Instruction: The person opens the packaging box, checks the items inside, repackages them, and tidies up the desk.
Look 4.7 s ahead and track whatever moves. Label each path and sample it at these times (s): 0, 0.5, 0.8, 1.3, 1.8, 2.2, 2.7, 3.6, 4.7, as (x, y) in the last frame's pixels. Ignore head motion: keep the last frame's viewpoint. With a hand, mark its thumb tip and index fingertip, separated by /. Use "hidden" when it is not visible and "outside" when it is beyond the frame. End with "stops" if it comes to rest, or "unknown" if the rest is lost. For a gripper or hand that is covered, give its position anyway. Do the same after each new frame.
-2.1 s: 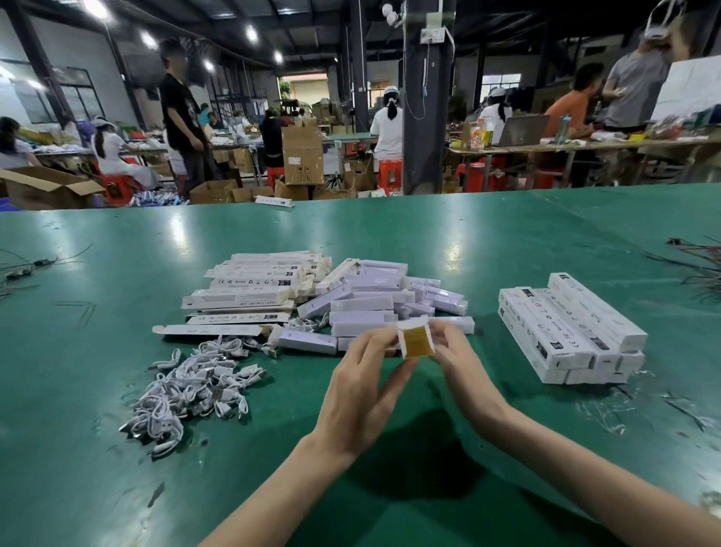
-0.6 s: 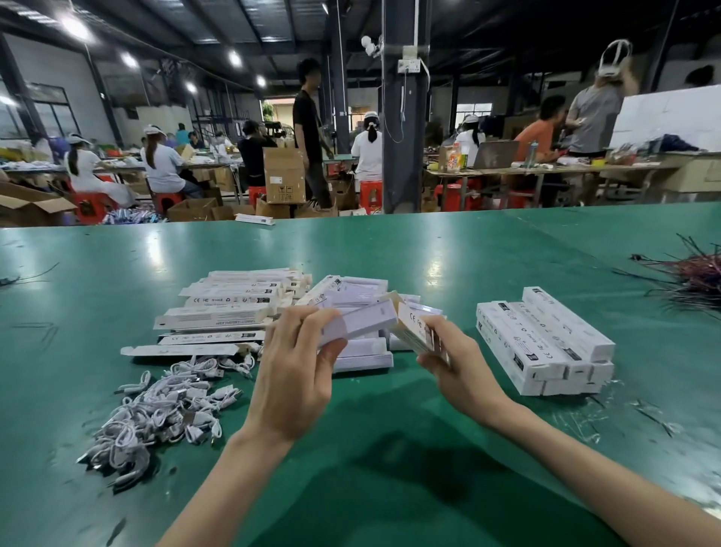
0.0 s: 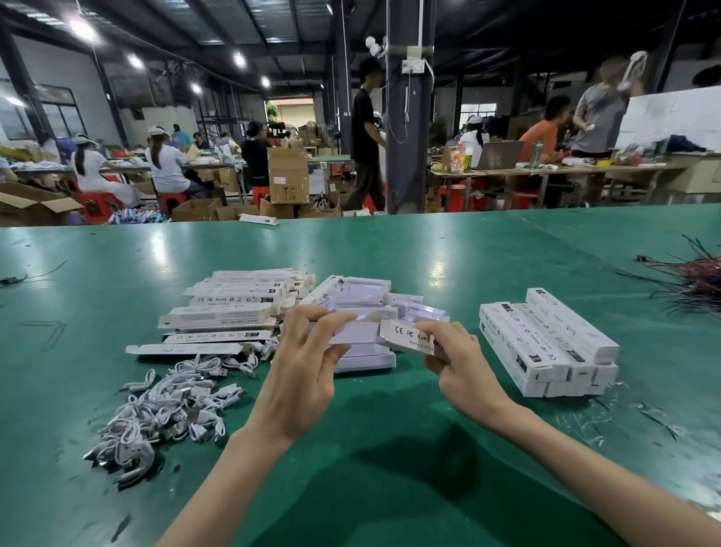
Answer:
white packaging box: (415, 338) (397, 350) (397, 351) (395, 349) (392, 357) (388, 361) (394, 354) (417, 344) (418, 344)
left hand: (339, 342)/(354, 312) (365, 347)/(367, 328) (366, 352)/(368, 336) (364, 344)/(361, 336) (366, 352)/(360, 342) (363, 360)/(359, 353) (368, 351)/(363, 352) (258, 346)/(280, 326) (335, 365)/(343, 349)
right hand: (438, 362)/(412, 331) (413, 374)/(393, 340) (413, 375)/(392, 343) (411, 376)/(390, 344) (414, 380)/(386, 347) (420, 380)/(385, 347) (417, 375)/(392, 341) (412, 371)/(409, 335) (412, 369)/(409, 338)

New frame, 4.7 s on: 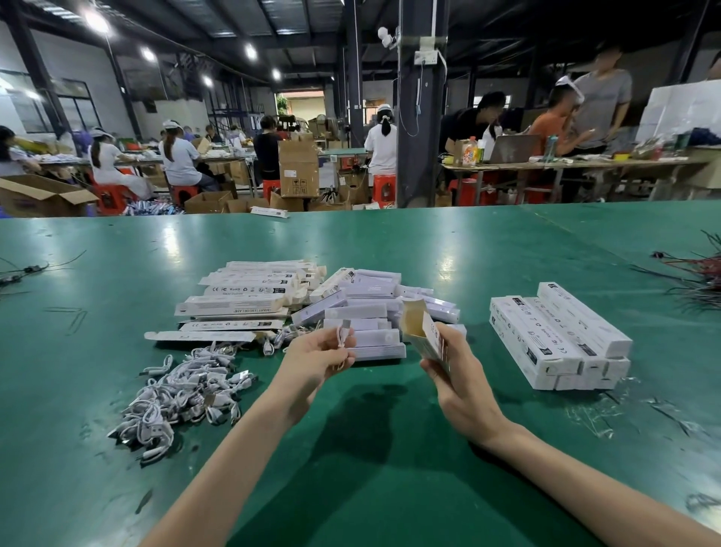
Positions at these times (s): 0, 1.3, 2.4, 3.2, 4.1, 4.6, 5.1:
white packaging box: (428, 335) (424, 333) (409, 348) (449, 431) (450, 430) (457, 424) (458, 337)
coiled white USB cable: (342, 337) (372, 332) (365, 326) hidden hidden hidden hidden
left hand: (346, 354)/(354, 338) (376, 340)/(380, 331) (385, 340)/(393, 342) (388, 350)/(381, 337) (392, 355)/(391, 355) (400, 370)/(406, 353) (366, 348)/(362, 323)
right hand: (423, 360)/(420, 329) (436, 360)/(428, 330) (425, 368)/(410, 336) (397, 381)/(399, 353) (395, 386)/(390, 340) (398, 387)/(395, 347) (438, 333)/(441, 300)

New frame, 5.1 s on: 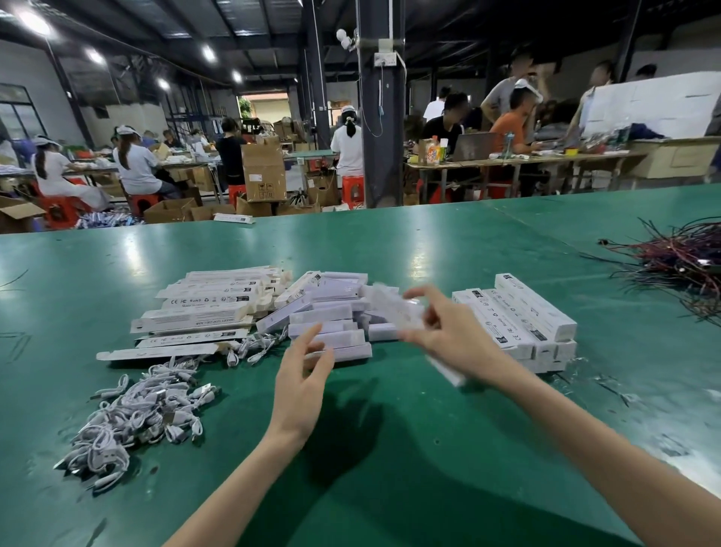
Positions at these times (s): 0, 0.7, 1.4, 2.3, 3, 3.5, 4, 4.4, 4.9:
white packaging box: (417, 333) (514, 306) (521, 304) (515, 307) stops
white packaging box: (191, 318) (191, 318) (191, 318) (186, 316) (164, 301) (358, 347) (359, 344) (386, 394) (408, 435)
left hand: (331, 350)/(326, 326) (329, 362)/(338, 349) (330, 362)/(340, 352) (195, 318)/(209, 301) (203, 300)/(208, 291) (378, 347)/(352, 334) (360, 319)/(351, 311) (366, 345)/(351, 309) (361, 343)/(369, 346)
right hand: (399, 330)/(400, 297) (497, 303)/(509, 277) (506, 304)/(531, 289) (445, 314)/(451, 298) (414, 361)/(398, 342) (373, 372)/(370, 346) (355, 367)/(350, 336) (372, 364)/(359, 312) (381, 380)/(370, 343)

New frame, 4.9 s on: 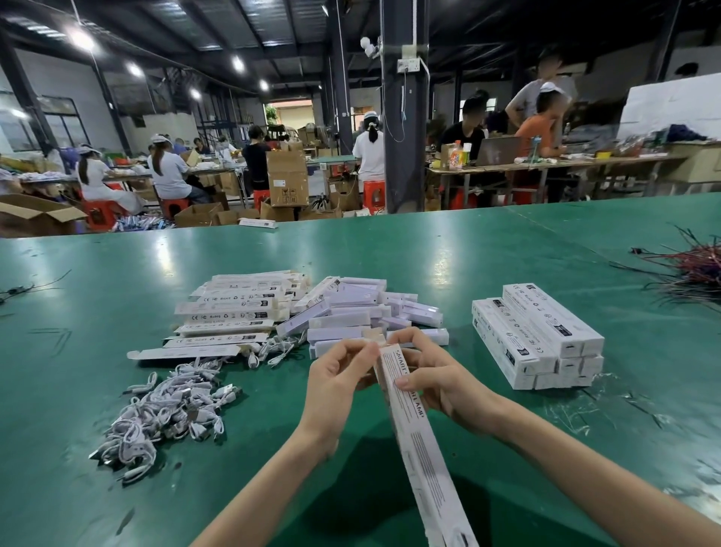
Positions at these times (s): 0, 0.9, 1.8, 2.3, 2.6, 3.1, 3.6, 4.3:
white packaging box: (422, 445) (457, 408) (455, 409) (458, 420) (431, 403) (376, 371) (329, 349) (307, 322)
pale lavender light bar: (346, 347) (346, 347) (346, 347) (346, 347) (346, 347) (346, 347) (357, 345) (379, 263)
left hand: (378, 350)/(386, 354) (384, 367)/(382, 350) (383, 355)/(391, 360) (409, 400)/(401, 336) (417, 393)/(430, 366) (413, 386)/(390, 375) (359, 360)/(335, 343) (337, 343)/(306, 330)
right hand: (397, 388)/(386, 351) (407, 378)/(381, 352) (402, 373)/(392, 351) (396, 362)/(399, 341) (403, 343)/(389, 337) (384, 391)/(377, 329) (375, 351)/(373, 327) (416, 258)/(404, 245)

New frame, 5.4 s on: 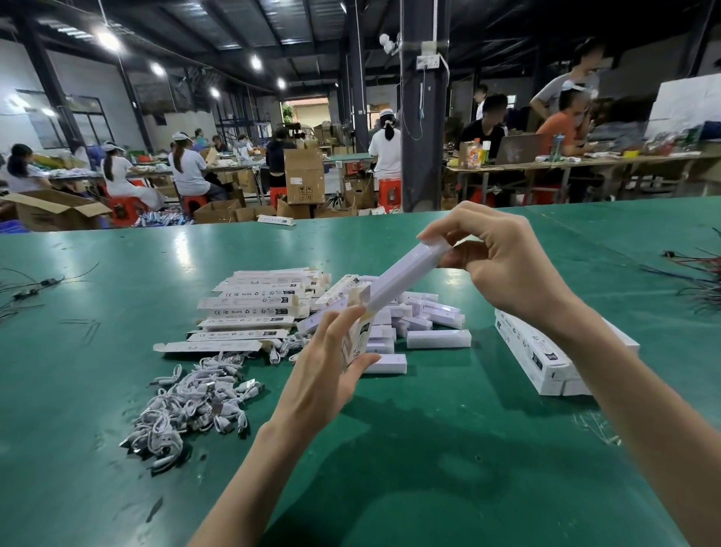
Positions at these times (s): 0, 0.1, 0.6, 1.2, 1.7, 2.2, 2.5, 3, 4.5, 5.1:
white packaging box: (358, 330) (358, 331) (362, 340) (368, 343) (373, 355) (374, 358) (374, 358) (375, 358) (381, 344) (376, 351)
pale lavender light bar: (406, 272) (405, 273) (390, 300) hidden hidden hidden hidden hidden hidden hidden
coiled white USB cable: hidden hidden hidden hidden hidden hidden hidden (274, 346) (351, 324) (347, 317)
left hand: (376, 355)/(365, 301) (377, 355)/(368, 300) (383, 356)/(362, 317) (387, 358)/(364, 323) (301, 314)/(299, 293) (285, 353)/(277, 346) (285, 354)/(279, 353) (278, 366)/(289, 353) (357, 328)/(359, 306) (343, 333)/(357, 313)
right hand: (462, 264)/(422, 244) (465, 262)/(423, 243) (453, 281)/(393, 265) (374, 348)/(370, 340) (379, 342)/(376, 331) (376, 346)/(368, 331) (377, 344)/(369, 330) (379, 344)/(371, 327) (375, 340)/(369, 307) (364, 343)/(367, 311)

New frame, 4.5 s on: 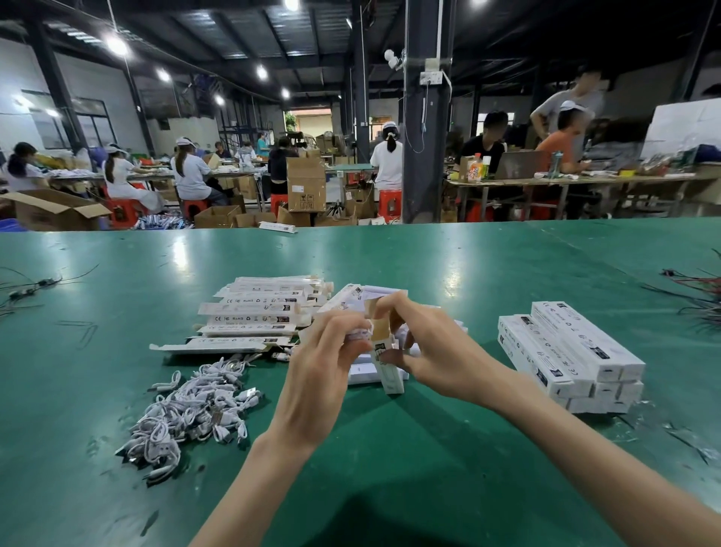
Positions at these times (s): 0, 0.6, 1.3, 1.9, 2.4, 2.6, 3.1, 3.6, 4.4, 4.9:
white packaging box: (386, 356) (382, 363) (379, 364) (380, 366) (373, 367) (373, 377) (368, 388) (368, 393) (408, 383) (419, 383)
left hand: (363, 339)/(368, 317) (348, 343)/(363, 324) (347, 339)/(361, 323) (369, 343)/(372, 324) (367, 333)/(368, 309) (365, 327)/(362, 307) (355, 320)/(365, 320) (365, 337)/(354, 309) (359, 325)/(359, 323) (361, 334)/(362, 337)
right hand: (381, 352)/(376, 318) (370, 354)/(374, 322) (371, 352)/(372, 313) (368, 350)/(383, 313) (366, 340)/(375, 308) (371, 340)/(372, 313) (365, 354)/(369, 320) (367, 366)/(366, 333) (382, 346)/(374, 327) (383, 346)/(375, 332)

